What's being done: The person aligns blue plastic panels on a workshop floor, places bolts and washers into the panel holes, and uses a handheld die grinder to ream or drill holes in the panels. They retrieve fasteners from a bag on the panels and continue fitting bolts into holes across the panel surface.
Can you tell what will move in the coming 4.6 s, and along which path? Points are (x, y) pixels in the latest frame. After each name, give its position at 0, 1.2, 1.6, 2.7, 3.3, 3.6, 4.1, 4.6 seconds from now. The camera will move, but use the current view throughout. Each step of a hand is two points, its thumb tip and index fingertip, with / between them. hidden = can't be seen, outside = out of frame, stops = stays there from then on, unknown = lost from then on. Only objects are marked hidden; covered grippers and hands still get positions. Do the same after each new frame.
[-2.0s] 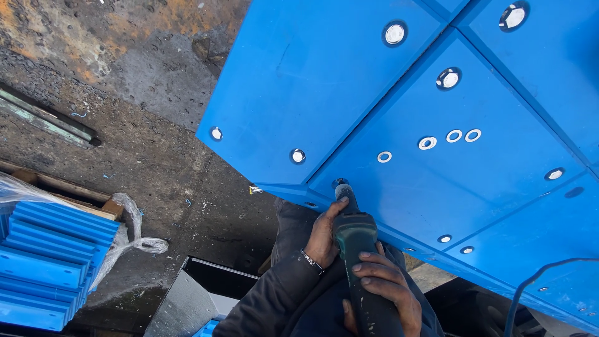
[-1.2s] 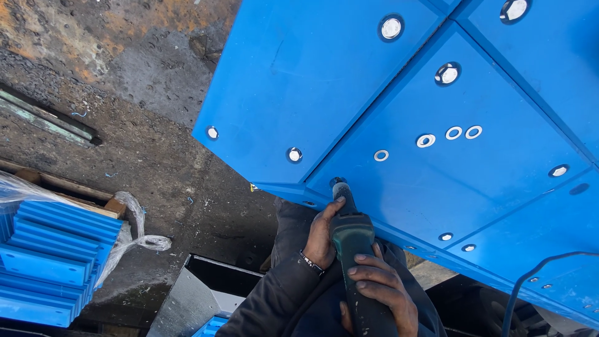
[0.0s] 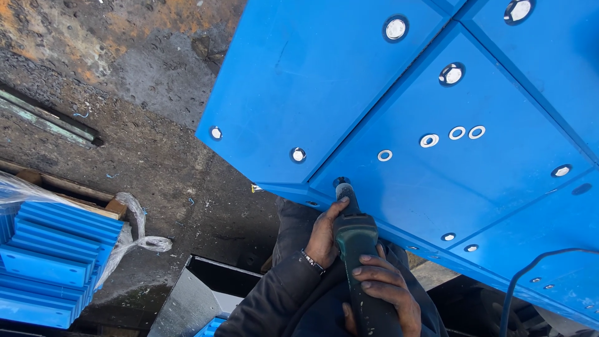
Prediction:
green Makita die grinder: (359, 255) (363, 257) (366, 258) outside outside outside outside outside
silver flat washer: (429, 140) (429, 140) (429, 140) (429, 140) (429, 140) (429, 140) (429, 140) (376, 164)
left hand: (342, 202)/(357, 210) (347, 203)/(362, 215) (349, 203)/(363, 213) outside/(512, 320) outside/(536, 318) outside/(554, 316) (434, 165)/(414, 153) (382, 181)/(366, 173)
right hand: (345, 299)/(368, 284) (343, 298)/(373, 285) (352, 300)/(384, 285) outside outside outside/(543, 336) (583, 300)/(593, 315) outside

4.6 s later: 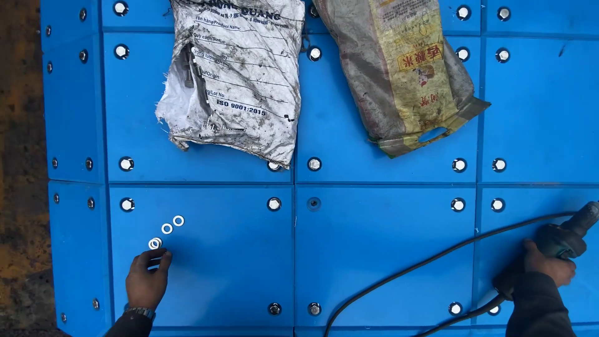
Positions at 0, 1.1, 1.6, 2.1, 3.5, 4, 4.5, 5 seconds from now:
green Makita die grinder: (550, 248) hidden hidden outside stops
silver flat washer: (154, 244) (101, 297) (124, 305) (119, 284) (86, 277) (86, 277) (86, 277) hidden
silver hex bolt: hidden hidden hidden (185, 299) (149, 254) (137, 256) (144, 252) (135, 255)
left hand: (168, 253)/(162, 252) (110, 289)/(112, 288) (142, 291)/(140, 288) (162, 286)/(163, 285) (108, 301)/(109, 298) (117, 298)/(119, 294) stops
right hand: (528, 244)/(567, 266) (232, 89)/(236, 82) (225, 133)/(227, 129) (185, 306)/(192, 299) (145, 255)/(153, 251) (138, 260)/(136, 253) (144, 257)/(144, 250) (137, 258)/(133, 251)

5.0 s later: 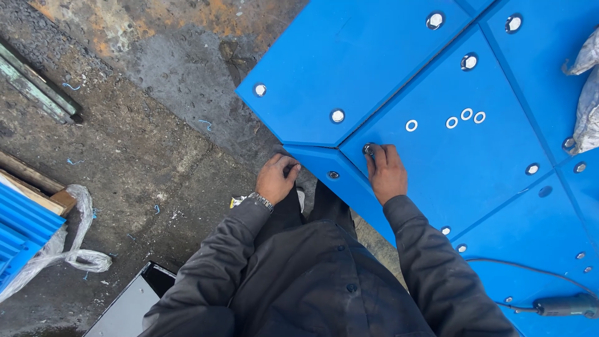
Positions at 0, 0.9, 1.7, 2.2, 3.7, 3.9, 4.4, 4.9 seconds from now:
silver hex bolt: (369, 150) (371, 151) (376, 148) (385, 151) (373, 144) (371, 145) (369, 144) (363, 146)
right hand: (367, 154)/(372, 145) (365, 154)/(378, 152) (376, 157)/(384, 147) (381, 160)/(388, 150) (361, 152)/(374, 147) (362, 148)/(372, 146) (362, 151)/(374, 147) (354, 150)/(369, 149)

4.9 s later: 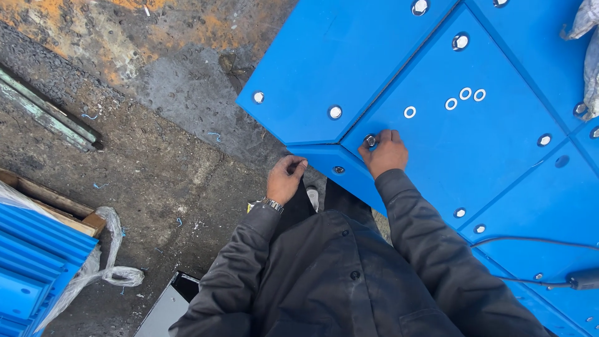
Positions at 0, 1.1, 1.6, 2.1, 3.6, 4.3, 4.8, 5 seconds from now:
green Makita die grinder: (587, 280) (587, 280) (587, 280) hidden outside (484, 276) (537, 226) (482, 216)
silver flat washer: hidden hidden (364, 145) (374, 183) (476, 198) stops
silver hex bolt: (371, 141) (369, 143) (399, 148) (431, 176) stops
left hand: (305, 163)/(303, 161) (341, 158)/(338, 154) (355, 163)/(358, 151) (378, 191)/(377, 184) (497, 244)/(481, 237) (415, 210)/(416, 213) (393, 193)/(407, 205) (376, 198)/(390, 209)
right hand: (365, 144)/(380, 142) (364, 148)/(377, 141) (398, 161)/(408, 153) (427, 227)/(430, 225) (486, 292)/(475, 276) (417, 257)/(427, 256) (402, 296)/(455, 273) (390, 292)/(424, 272)

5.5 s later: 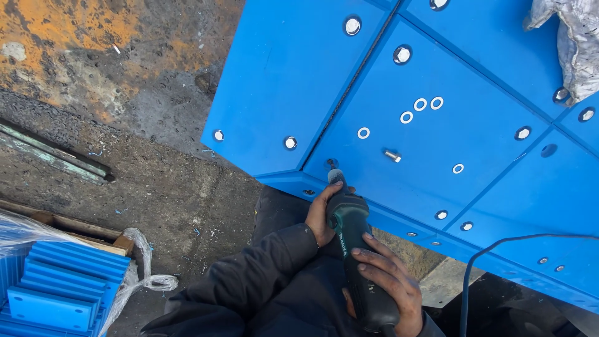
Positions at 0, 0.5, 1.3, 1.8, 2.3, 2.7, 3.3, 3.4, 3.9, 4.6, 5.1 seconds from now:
green Makita die grinder: (353, 234) (354, 228) (358, 226) (356, 225) (356, 221) (354, 222) (357, 222) (357, 223) (361, 222) (437, 267) outside
left hand: (337, 184)/(353, 189) (338, 182)/(356, 187) (339, 183)/(356, 190) (338, 182)/(356, 188) (338, 181)/(355, 188) (335, 182)/(351, 190) (335, 180)/(350, 189) (335, 180)/(349, 189) (336, 179)/(351, 187) (399, 207)/(409, 220) (500, 183)/(502, 189)
right hand: (346, 290)/(361, 268) (343, 287)/(357, 262) (346, 286)/(362, 263) (344, 287)/(358, 262) (344, 282)/(363, 257) (342, 283)/(362, 259) (341, 280)/(363, 255) (343, 280)/(366, 255) (341, 283)/(361, 258) (429, 317)/(445, 298) (594, 272)/outside

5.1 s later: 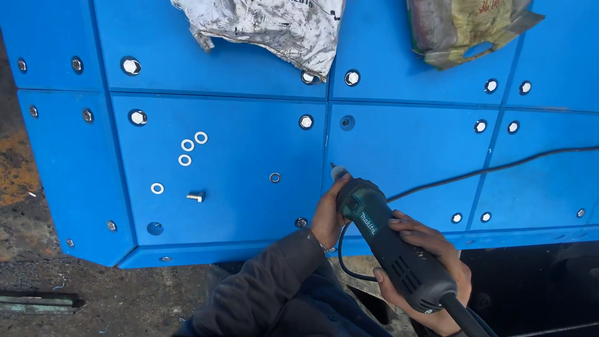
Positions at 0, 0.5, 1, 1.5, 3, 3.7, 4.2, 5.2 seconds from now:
green Makita die grinder: (376, 223) (404, 183) (396, 180) (409, 182) (404, 184) (443, 219) (479, 255) (404, 200)
left hand: (344, 181)/(357, 184) (369, 147)/(387, 151) (362, 142)/(380, 147) (370, 139)/(386, 146) (368, 140)/(383, 147) (414, 175)/(410, 165) (487, 247)/(450, 214) (385, 171)/(396, 161)
right hand: (378, 269)/(405, 233) (415, 227)/(437, 192) (440, 226)/(426, 205) (465, 224)/(451, 214) (445, 228)/(439, 217) (481, 270)/(473, 257) (496, 310)/(523, 297) (425, 261)/(446, 224)

